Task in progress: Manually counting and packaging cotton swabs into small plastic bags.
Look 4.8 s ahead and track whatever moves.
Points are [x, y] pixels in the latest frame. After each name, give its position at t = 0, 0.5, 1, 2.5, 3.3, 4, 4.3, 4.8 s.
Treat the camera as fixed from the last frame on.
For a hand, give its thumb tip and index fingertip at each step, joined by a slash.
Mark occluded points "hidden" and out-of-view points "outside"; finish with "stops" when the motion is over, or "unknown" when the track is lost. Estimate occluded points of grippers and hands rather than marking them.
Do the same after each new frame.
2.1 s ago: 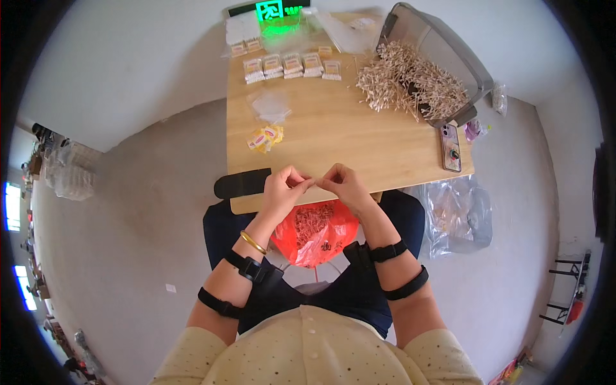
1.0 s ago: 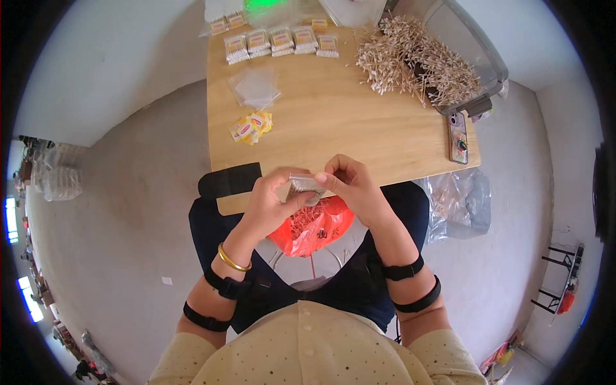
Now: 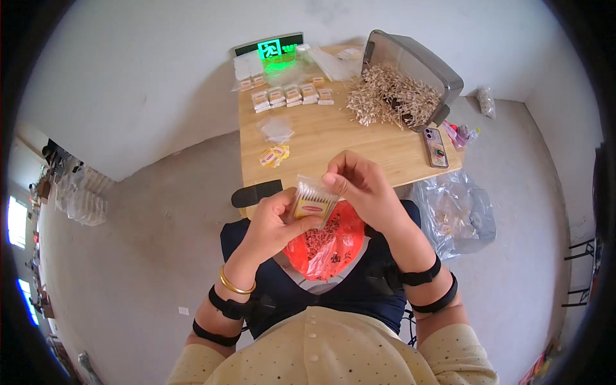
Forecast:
labeled packet of cotton swabs: [314, 203] [313, 192] [301, 186] [287, 153] [319, 215] [322, 201] [332, 154] [324, 97]
left hand: [321, 220]/[318, 204] [311, 210]/[317, 197] [293, 175]/[312, 188] [290, 161]/[282, 145] [313, 216]/[314, 179] [309, 196]/[307, 192] [305, 170]/[302, 171] [304, 188]/[299, 189]
right hand: [320, 181]/[327, 181] [328, 160]/[321, 178] [307, 171]/[318, 184] [329, 160]/[319, 165] [316, 203]/[311, 194] [319, 183]/[319, 181] [336, 161]/[337, 158] [328, 103]/[335, 100]

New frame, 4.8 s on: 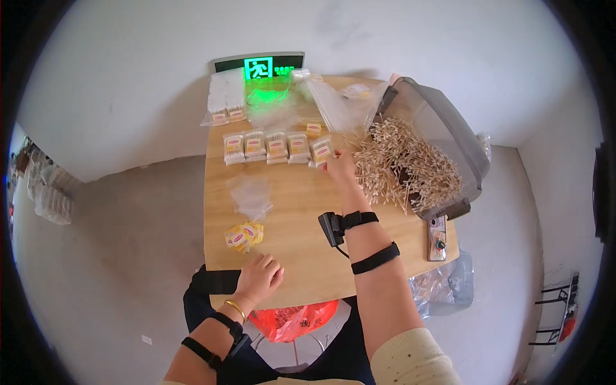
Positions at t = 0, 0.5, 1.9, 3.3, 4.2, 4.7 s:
small empty clear plastic bag: [255, 200] [255, 200] [255, 200] [264, 205] [225, 269] [207, 299]
left hand: [280, 271]/[274, 272] [284, 272]/[278, 272] [285, 271]/[280, 272] [286, 273]/[284, 271] [219, 248]/[238, 247] [211, 291]/[213, 293]
right hand: [324, 155]/[333, 150] [323, 146]/[336, 147] [305, 166]/[314, 131] [273, 211]/[272, 207] [239, 269]/[232, 265] [235, 309]/[233, 300]

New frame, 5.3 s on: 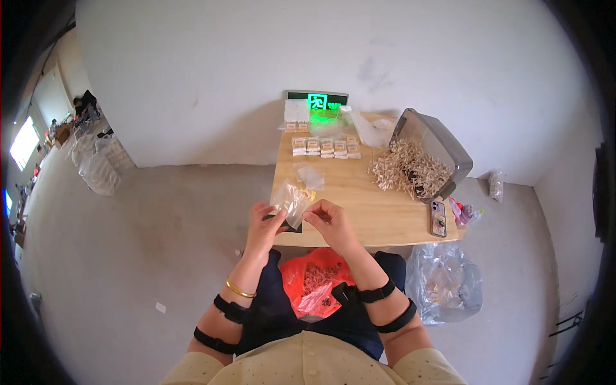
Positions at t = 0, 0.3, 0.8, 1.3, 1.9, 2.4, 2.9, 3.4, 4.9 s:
small empty clear plastic bag: [291, 202] [292, 214] [284, 231] [280, 232] [262, 228] [248, 223] [260, 221] [262, 222] [266, 217]
left hand: [281, 208]/[274, 206] [292, 227]/[289, 220] [284, 226]/[282, 234] [296, 251]/[295, 204] [274, 245]/[267, 221] [255, 238]/[249, 221] [266, 238]/[265, 218] [265, 239]/[263, 218] [329, 232]/[331, 215]
right hand: [305, 215]/[306, 215] [292, 221]/[296, 218] [284, 233]/[290, 231] [287, 233]/[291, 233] [287, 233]/[289, 234] [302, 237]/[302, 242] [298, 239]/[297, 244] [294, 243]/[295, 247] [379, 189]/[387, 192]

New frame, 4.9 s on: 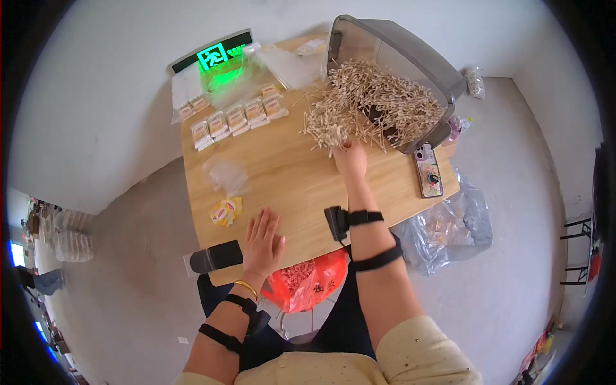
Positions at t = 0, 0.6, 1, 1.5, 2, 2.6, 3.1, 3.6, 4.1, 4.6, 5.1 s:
small bunch of cotton swabs: [337, 141] [320, 169] [320, 176] [315, 197] [302, 196] [305, 198] [305, 208] [309, 203] stops
left hand: [283, 238]/[278, 213] [303, 210]/[294, 175] [314, 198]/[304, 166] [313, 216]/[304, 182] [291, 174]/[283, 170] [295, 184]/[295, 179] [308, 231]/[304, 201] [314, 224]/[299, 188] [318, 229]/[308, 192] unknown
right hand: [333, 146]/[346, 144] [338, 194]/[342, 173] [336, 180]/[337, 171] [336, 196]/[337, 192] [324, 185]/[330, 182] [332, 191]/[333, 186] [315, 186]/[314, 183] [338, 209]/[338, 204] [342, 212]/[343, 208] [328, 217]/[329, 214] [323, 195]/[325, 178]

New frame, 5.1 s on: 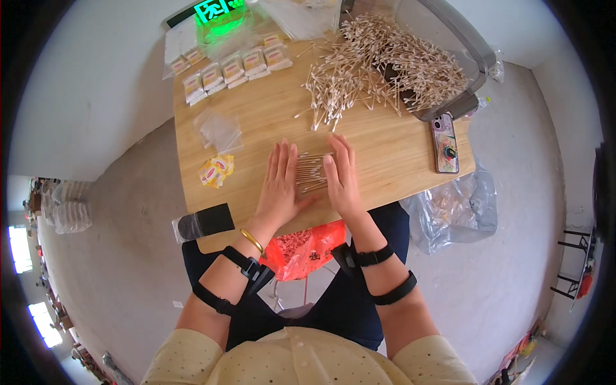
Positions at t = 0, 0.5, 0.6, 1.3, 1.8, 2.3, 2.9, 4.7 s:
left hand: [314, 193]/[292, 145] [314, 192]/[298, 143] [314, 192]/[300, 143] [308, 206]/[299, 163] [303, 198]/[299, 137] [296, 208]/[278, 169] [298, 216]/[295, 188] [302, 214]/[293, 184]
right hand: [325, 158]/[330, 139] [330, 151]/[325, 136] [340, 152]/[334, 136] [339, 155]/[335, 145] [337, 155]/[334, 147] [338, 154]/[334, 148] [337, 154]/[332, 149] [307, 189]/[301, 179]

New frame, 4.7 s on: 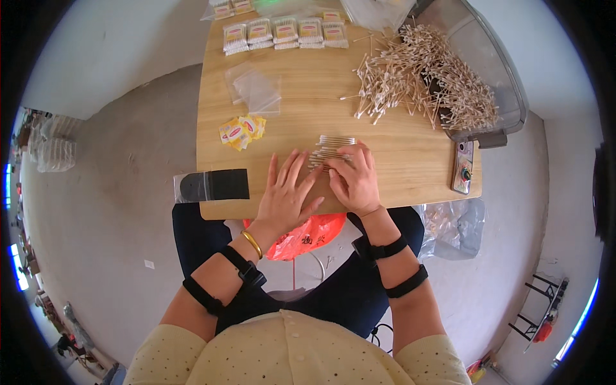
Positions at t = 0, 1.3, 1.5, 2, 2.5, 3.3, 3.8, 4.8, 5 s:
small bunch of cotton swabs: [332, 155] [330, 156] [330, 157] [328, 160] [329, 161] [331, 164] [322, 166] [321, 165] [288, 176]
left hand: [322, 198]/[319, 165] [322, 198]/[316, 163] [322, 197]/[315, 163] [321, 198]/[317, 163] [321, 197]/[314, 163] [332, 182]/[330, 142] [321, 187]/[305, 141] [238, 183]/[225, 156] [214, 160]/[205, 143]
right hand: [333, 173]/[331, 162] [336, 166]/[336, 153] [337, 165]/[336, 150] [335, 161]/[337, 145] [337, 159]/[337, 145] [361, 174]/[366, 157] [315, 188]/[341, 149] [306, 186]/[334, 148] [274, 199]/[297, 157]

